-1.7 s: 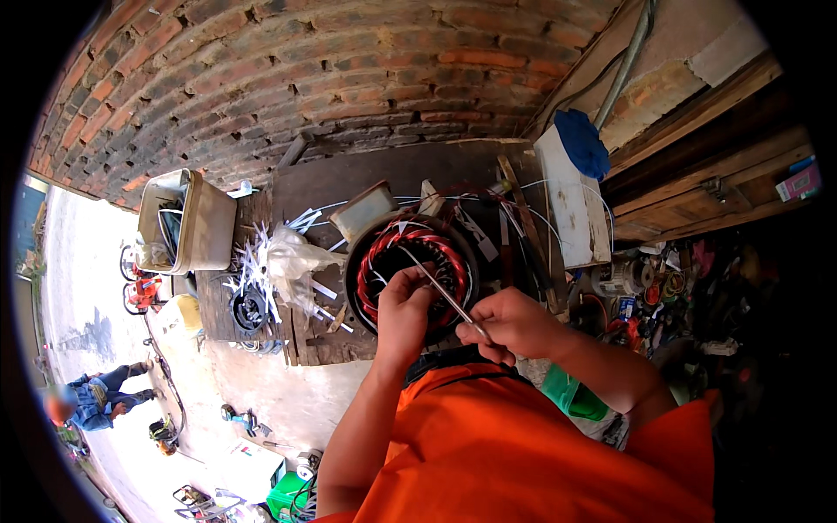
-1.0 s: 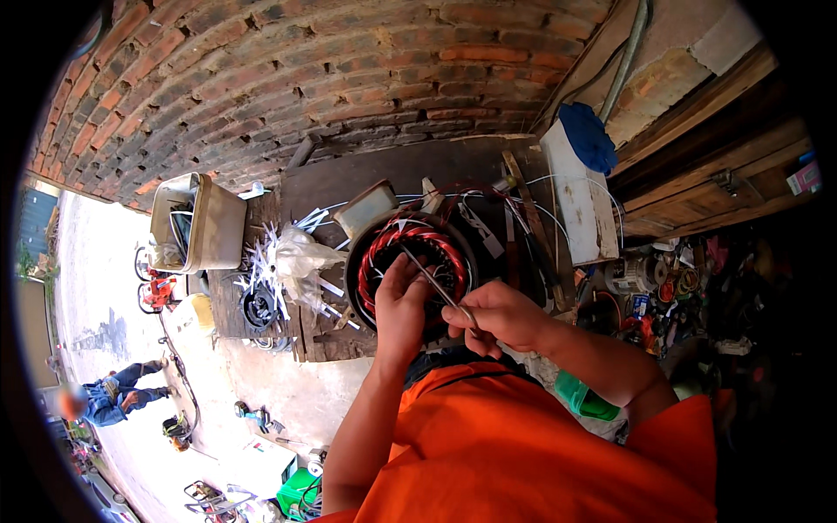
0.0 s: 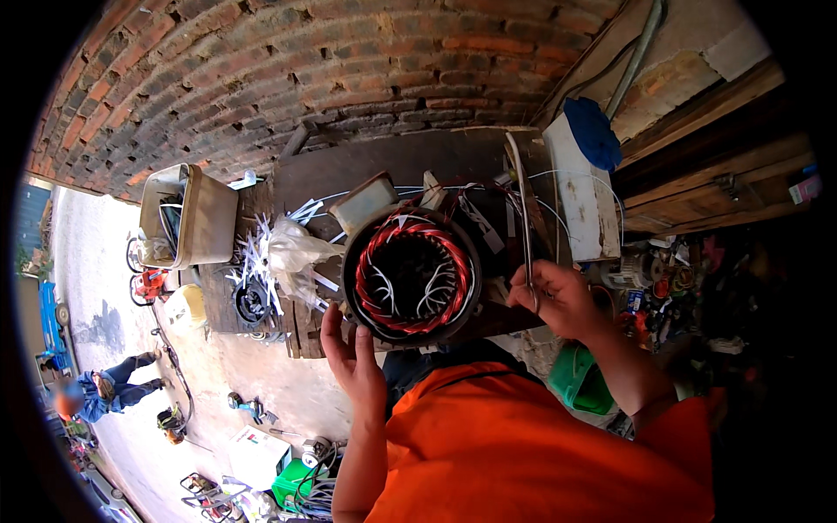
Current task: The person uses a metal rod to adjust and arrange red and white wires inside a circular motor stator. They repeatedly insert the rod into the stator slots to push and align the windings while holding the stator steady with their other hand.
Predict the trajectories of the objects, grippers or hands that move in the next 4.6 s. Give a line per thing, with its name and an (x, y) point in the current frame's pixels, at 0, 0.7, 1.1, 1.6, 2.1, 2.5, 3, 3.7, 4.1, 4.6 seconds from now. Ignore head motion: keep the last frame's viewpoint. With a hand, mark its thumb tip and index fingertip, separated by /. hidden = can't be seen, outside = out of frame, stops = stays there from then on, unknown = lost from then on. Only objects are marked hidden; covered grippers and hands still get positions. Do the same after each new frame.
long metal scissors: (526, 229) (550, 199) (528, 224) (546, 264) (421, 317) (369, 320) (342, 322) (325, 319) (321, 312) (334, 318)
left hand: (361, 331)/(336, 306) (359, 330)/(337, 303) (341, 314)/(337, 283) (319, 271)/(331, 238) (347, 285)/(331, 246) (351, 301)/(346, 272) (339, 301)/(351, 288) (337, 296)/(345, 283) (336, 294)/(345, 278) (338, 305)/(346, 281)
right hand: (519, 296)/(515, 288) (520, 258)/(511, 244) (515, 256)/(502, 258) (503, 301)/(499, 300) (421, 399)/(412, 399) (378, 380)/(359, 400) (330, 375)/(317, 394) (291, 353)/(285, 378) (285, 341)/(279, 368) (299, 359)/(292, 379)

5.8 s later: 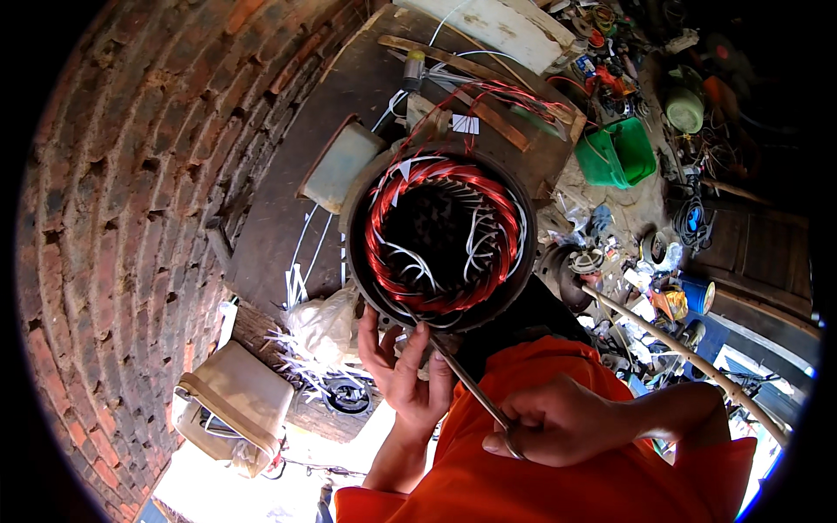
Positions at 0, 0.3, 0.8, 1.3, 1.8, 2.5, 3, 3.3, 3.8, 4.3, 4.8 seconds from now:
long metal scissors: (456, 369) (462, 369) (453, 370) (472, 378) (511, 366) (499, 366) (496, 369) (498, 369) (489, 366) stops
left hand: (438, 347)/(422, 323) (435, 348)/(427, 320) (436, 346)/(416, 317) (466, 357)/(425, 329) (473, 354)/(460, 325) (464, 355)/(455, 325) (461, 357)/(451, 326) (460, 356)/(450, 325) (459, 354)/(444, 319) (423, 338)/(398, 314) (410, 328)/(396, 308)
right hand: (492, 450)/(510, 444) (494, 445)/(514, 440) (478, 444)/(500, 443) (513, 455)/(524, 453) (563, 426)/(576, 418) (543, 432)/(580, 414) (535, 435)/(571, 418) (536, 436)/(573, 418) (530, 431)/(565, 417) (527, 426)/(564, 417) (526, 422)/(559, 415)

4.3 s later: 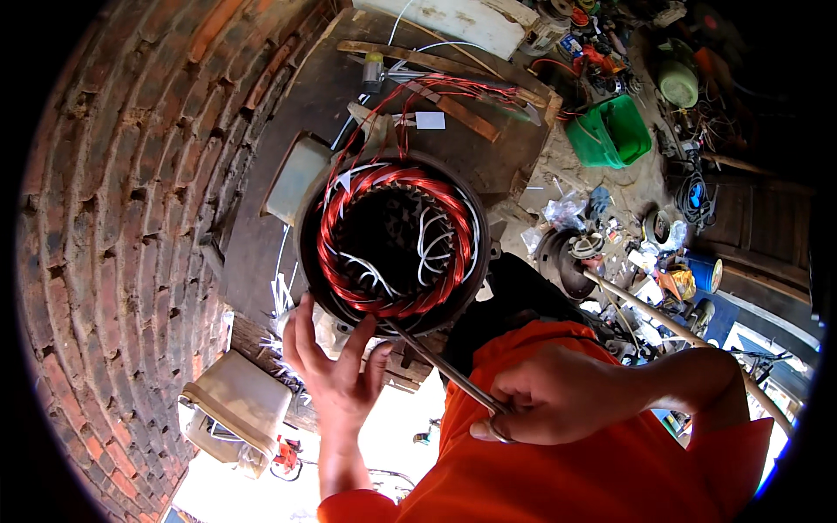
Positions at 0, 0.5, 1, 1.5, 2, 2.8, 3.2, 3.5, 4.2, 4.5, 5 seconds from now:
long metal scissors: (446, 369) (447, 370) (451, 367) (445, 369) (444, 370) (480, 377) (525, 354) (516, 339) (503, 326) (505, 319) (493, 336)
left hand: (387, 342)/(362, 320) (371, 334)/(356, 315) (354, 326)/(342, 318) (341, 311)/(335, 308) (335, 305)/(327, 302) (340, 308)/(331, 303) (364, 335)/(355, 329) (414, 363)/(404, 359) (497, 340)/(459, 309) (502, 333)/(462, 305) (489, 336)/(451, 314)
right hand: (481, 435)/(529, 423) (480, 430)/(523, 422) (484, 419)/(522, 415) (484, 427)/(531, 421) (480, 427)/(525, 420) (544, 446)/(564, 432) (580, 408)/(596, 397) (560, 377)/(603, 369) (551, 354)/(594, 343) (556, 354)/(584, 341) (547, 379)/(578, 361)

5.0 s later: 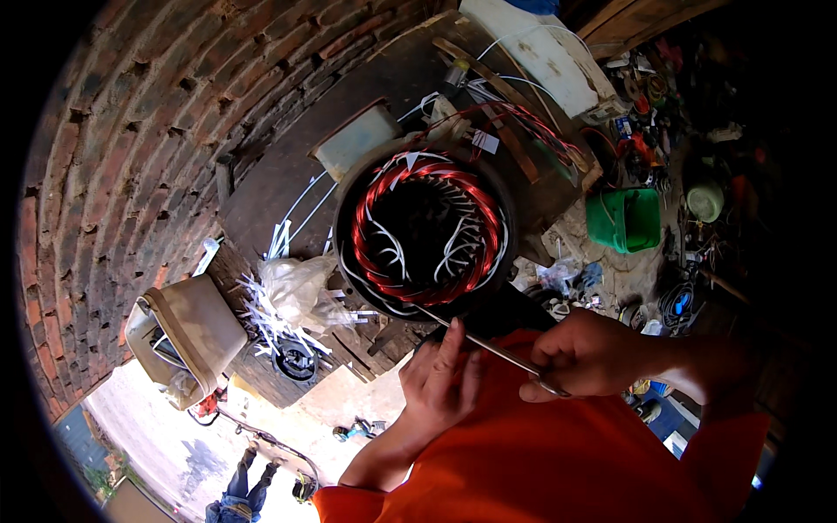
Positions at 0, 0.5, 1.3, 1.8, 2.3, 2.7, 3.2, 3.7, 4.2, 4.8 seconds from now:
long metal scissors: (488, 346) (490, 345) (533, 323) (527, 325) (517, 331) (510, 332) (542, 306) (550, 299) (542, 294) (531, 303)
left hand: (474, 349)/(455, 315) (473, 352)/(451, 314) (526, 327)/(484, 302) (521, 328)/(482, 303) (520, 330)/(477, 308) (511, 329)/(468, 307) (547, 324)/(510, 293) (543, 318)/(507, 288) (545, 310)/(503, 284) (532, 317)/(491, 292)
right hand: (526, 398)/(553, 393) (528, 396)/(554, 392) (576, 347)/(613, 342) (564, 360)/(604, 352) (561, 375)/(594, 363) (550, 373)/(582, 363) (612, 341)/(625, 340) (604, 325)/(621, 319) (604, 320)/(626, 295) (589, 331)/(613, 309)

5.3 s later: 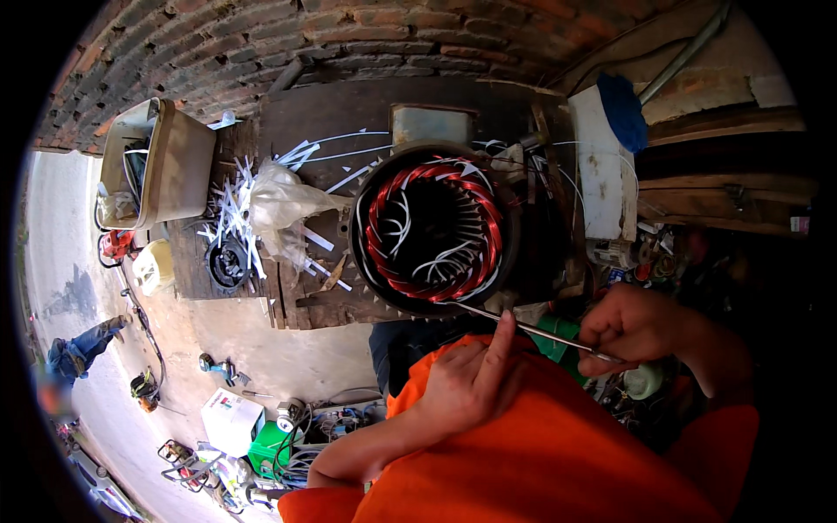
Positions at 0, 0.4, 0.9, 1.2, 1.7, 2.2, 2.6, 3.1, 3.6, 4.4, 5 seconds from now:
long metal scissors: (536, 331) (533, 324) (532, 321) (527, 320) (524, 326) (521, 327) (556, 239) (490, 56) (444, 74) (591, 158) (467, 350)
motor stator with red windings: (432, 230) (432, 230) (432, 230) (432, 230) (432, 230) (432, 230) (432, 230) (428, 230) (429, 231) (444, 220) (444, 214)
left hand: (511, 364)/(502, 313) (510, 359)/(498, 307) (506, 356)/(496, 304) (502, 354)/(493, 303) (504, 354)/(493, 302) (498, 357)/(492, 310) (473, 363)/(467, 336) (367, 300)/(339, 262) (375, 288)/(339, 257) (385, 178)/(386, 139) (444, 361)/(451, 310)
right hand: (578, 369)/(599, 372) (570, 364)/(599, 361) (569, 354)/(599, 353) (565, 357)/(598, 352) (562, 368)/(593, 363) (577, 367)/(590, 360) (616, 317)/(611, 316) (491, 112)/(474, 116) (449, 128)/(443, 139) (559, 204)/(549, 204) (500, 429)/(510, 431)

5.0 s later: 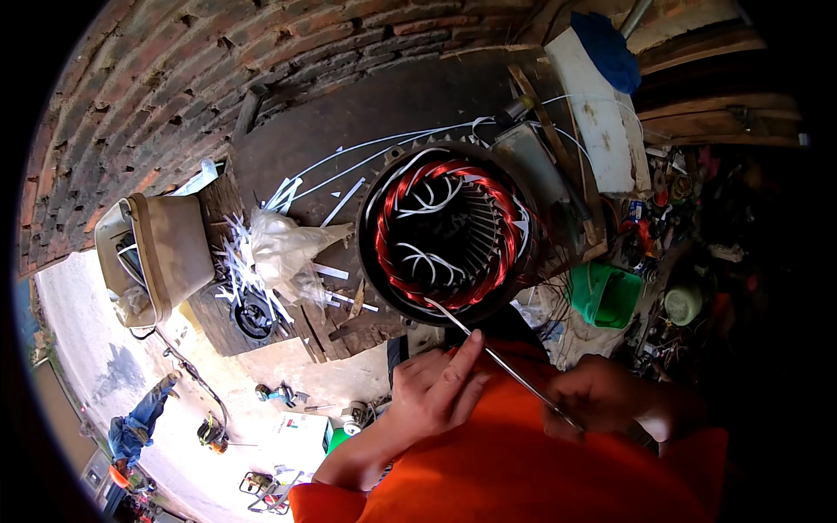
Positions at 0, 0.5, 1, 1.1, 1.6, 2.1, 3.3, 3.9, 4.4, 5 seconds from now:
long metal scissors: (501, 362) (492, 372) (487, 377) (483, 375) (482, 379) (476, 373) (538, 347) (539, 325) (545, 290) (542, 281)
left hand: (481, 374)/(476, 332) (475, 364)/(461, 322) (471, 365)/(458, 325) (469, 365)/(456, 325) (465, 363)/(453, 324) (463, 356)/(451, 319) (531, 359)/(534, 304) (525, 342)/(533, 285) (532, 321)/(532, 260) (531, 312)/(522, 248)
right hand: (543, 433)/(554, 430) (521, 435)/(535, 432) (513, 444)/(534, 436) (509, 445)/(531, 437) (502, 446)/(523, 442) (492, 442)/(533, 439) (550, 433)/(548, 432) (559, 389)/(527, 397) (583, 343)/(551, 373) (569, 324)/(550, 362)

